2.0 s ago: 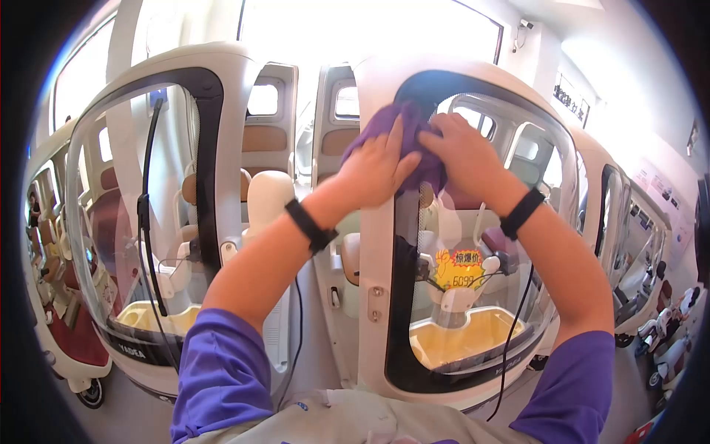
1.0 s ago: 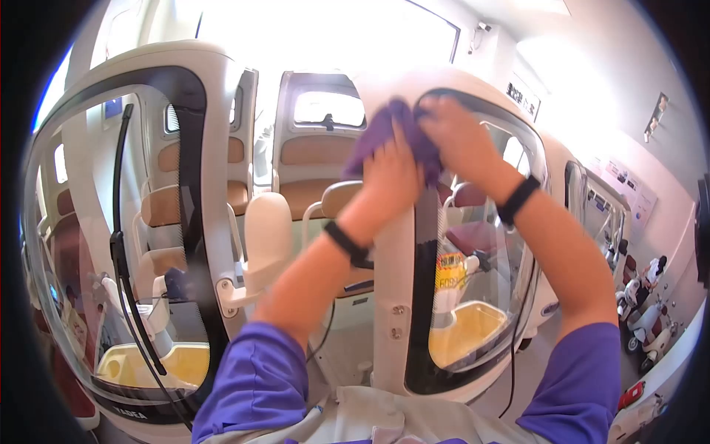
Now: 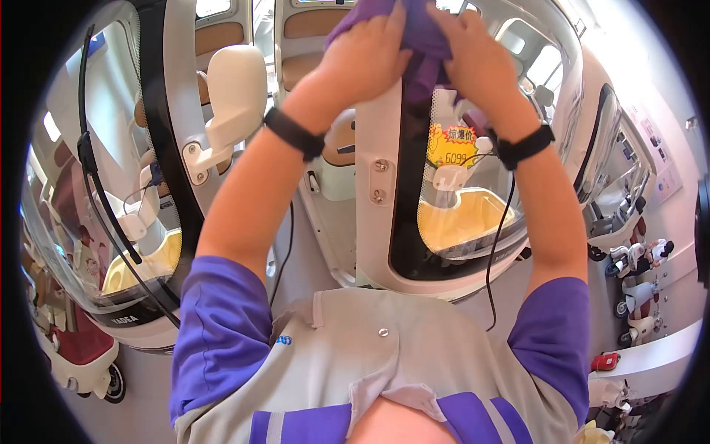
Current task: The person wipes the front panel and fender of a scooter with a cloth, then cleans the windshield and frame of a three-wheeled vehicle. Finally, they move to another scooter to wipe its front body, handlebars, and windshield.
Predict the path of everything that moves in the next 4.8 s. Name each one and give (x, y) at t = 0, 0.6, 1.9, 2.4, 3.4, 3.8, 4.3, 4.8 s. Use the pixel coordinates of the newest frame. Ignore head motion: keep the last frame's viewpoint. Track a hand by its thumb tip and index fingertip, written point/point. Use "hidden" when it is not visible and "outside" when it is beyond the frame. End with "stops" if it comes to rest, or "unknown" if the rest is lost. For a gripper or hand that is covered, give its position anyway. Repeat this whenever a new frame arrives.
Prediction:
purple cloth: (410, 31) (429, 125) (429, 227) (402, 251) (400, 269) (477, 264) (462, 274) (490, 261)
left hand: (404, 55)/(394, 8) (415, 159)/(436, 116) (430, 251)/(450, 226) (398, 272)/(413, 248) (400, 292)/(402, 263) (482, 278)/(493, 263) (459, 289)/(473, 274) (487, 273)/(501, 258)
right hand: (454, 55)/(436, 10) (447, 170)/(454, 132) (442, 255)/(449, 237) (424, 267)/(421, 253) (428, 280)/(418, 268) (496, 275)/(496, 261) (475, 294)/(479, 281) (499, 273)/(510, 257)

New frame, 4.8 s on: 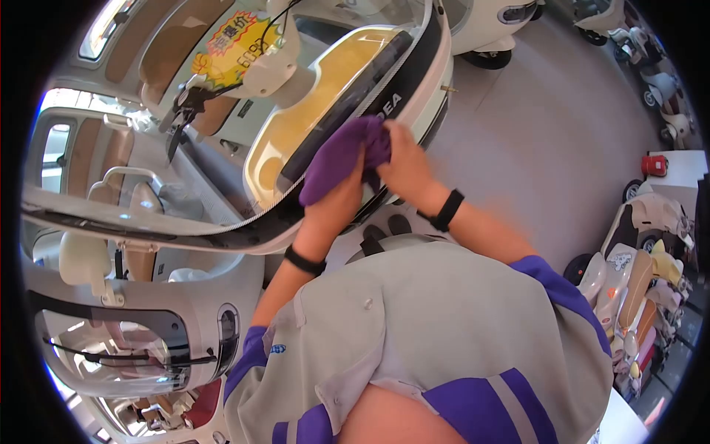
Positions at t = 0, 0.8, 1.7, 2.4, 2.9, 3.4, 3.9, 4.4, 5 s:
purple cloth: (346, 155) (444, 20) outside outside outside outside (428, 46) (325, 190) (337, 188)
left hand: (353, 175)/(361, 141) (457, 36)/(456, 14) (456, 3)/outside (440, 2)/outside outside outside (441, 73)/(435, 63) (327, 222)/(328, 214) (351, 216)/(351, 200)
right hand: (383, 157)/(385, 123) (460, 17)/(459, 3) outside (448, 4)/outside outside outside (444, 53)/(442, 32) (349, 198)/(337, 177) (363, 188)/(347, 184)

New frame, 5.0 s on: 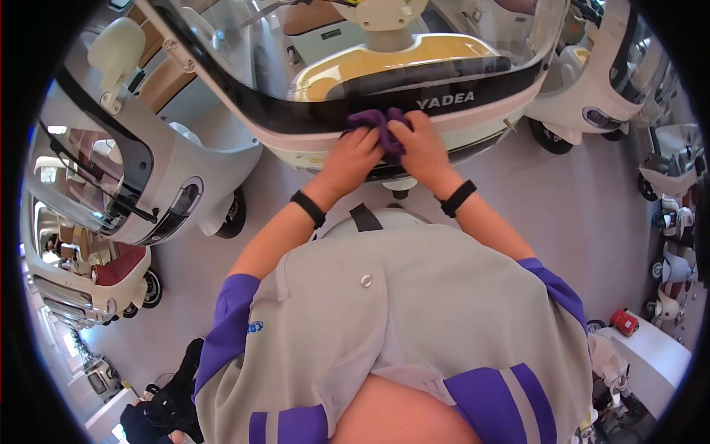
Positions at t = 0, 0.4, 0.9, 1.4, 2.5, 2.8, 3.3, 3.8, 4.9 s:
purple cloth: (379, 127) (494, 112) (412, 131) (263, 143) (220, 95) (135, 14) hidden (138, 7) hidden
left hand: (373, 158)/(383, 144) (468, 135)/(483, 120) (390, 149)/(400, 136) (260, 157)/(263, 143) (224, 118)/(224, 102) (133, 28)/(132, 11) (135, 5)/(129, 4) (135, 23)/(124, 9) unknown
right hand: (400, 142)/(391, 128) (517, 127)/(523, 104) (432, 146)/(419, 126) (281, 150)/(266, 139) (238, 108)/(217, 93) unknown

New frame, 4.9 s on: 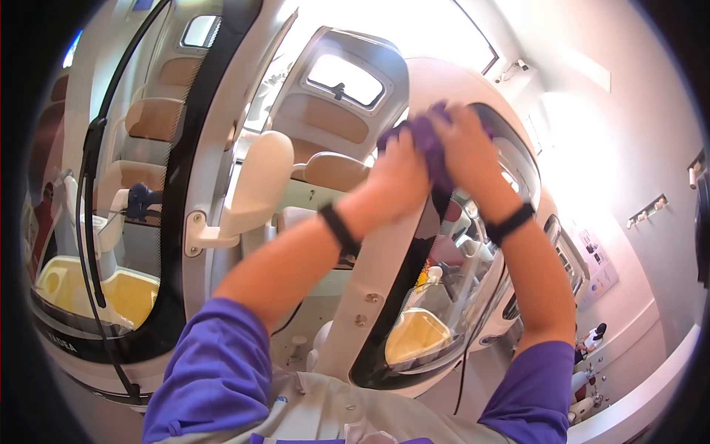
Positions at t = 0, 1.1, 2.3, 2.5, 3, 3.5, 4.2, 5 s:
purple cloth: (424, 142) (408, 116) (372, 280) (408, 258) (392, 330) (387, 331) (376, 366) (139, 309)
left hand: (420, 181)/(410, 153) (425, 143)/(411, 127) (356, 295)/(364, 279) (382, 271)/(394, 253) (381, 354)/(388, 335) (382, 356)/(387, 333) (363, 380)/(371, 370) (153, 343)/(150, 310)
right hand: (442, 135)/(433, 114) (392, 93)/(390, 97) (388, 294)/(390, 273) (413, 270)/(422, 252) (386, 348)/(401, 334) (398, 351)/(408, 328) (373, 371)/(392, 359) (158, 341)/(157, 307)

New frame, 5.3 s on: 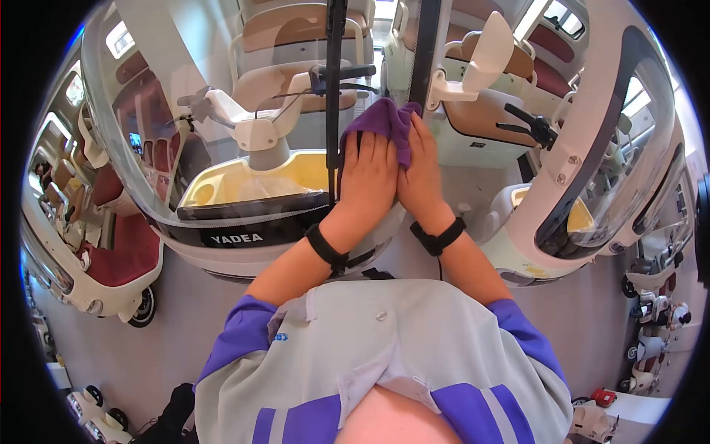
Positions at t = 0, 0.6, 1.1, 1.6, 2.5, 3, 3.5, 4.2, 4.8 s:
purple cloth: (384, 125) (378, 157) (372, 160) (378, 148) (394, 129) (416, 37) outside outside (419, 9)
left hand: (389, 167)/(387, 135) (388, 195)/(383, 159) (389, 195)/(387, 157) (393, 180)/(392, 146) (394, 179)/(394, 144) (403, 77)/(401, 48) outside outside (400, 41)/(418, 18)
right hand: (401, 158)/(408, 118) (389, 171)/(378, 139) (393, 167)/(385, 135) (396, 156)/(389, 128) (413, 142)/(411, 103) (433, 86)/(444, 45) outside outside (410, 78)/(416, 63)

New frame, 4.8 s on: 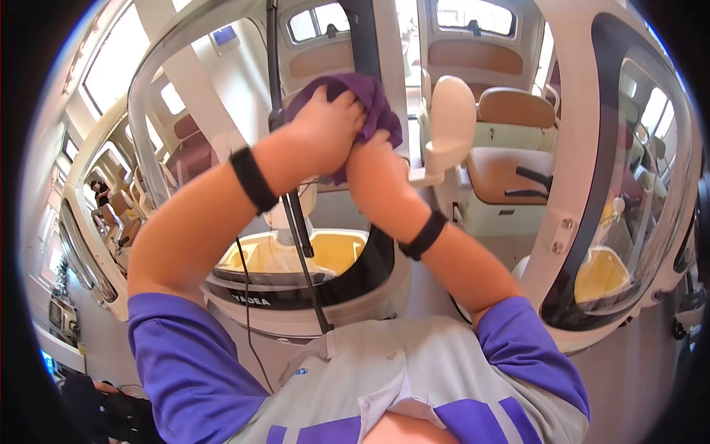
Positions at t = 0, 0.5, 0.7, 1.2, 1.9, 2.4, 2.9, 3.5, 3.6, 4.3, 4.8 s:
purple cloth: (357, 107) (396, 110) (391, 131) (415, 170) (451, 149) (457, 149) (467, 106) (439, 185) (445, 186) (372, 188) (388, 253)
left hand: (339, 146)/(357, 116) (385, 131)/(398, 117) (382, 162)/(390, 148) (419, 198)/(421, 165) (460, 174)/(469, 148) (440, 151)/(450, 130) (475, 132)/(484, 105) (438, 225)/(453, 208) (431, 207)/(447, 181) (377, 207)/(368, 182) (377, 264)/(377, 256)
right hand: (362, 176)/(369, 159) (396, 156)/(400, 143) (395, 181)/(395, 168) (431, 200)/(429, 176) (468, 171)/(477, 153) (469, 153)/(473, 136) (485, 130)/(483, 115) (445, 205)/(449, 188) (438, 196)/(450, 176) (388, 208)/(384, 176) (396, 262)/(397, 237)

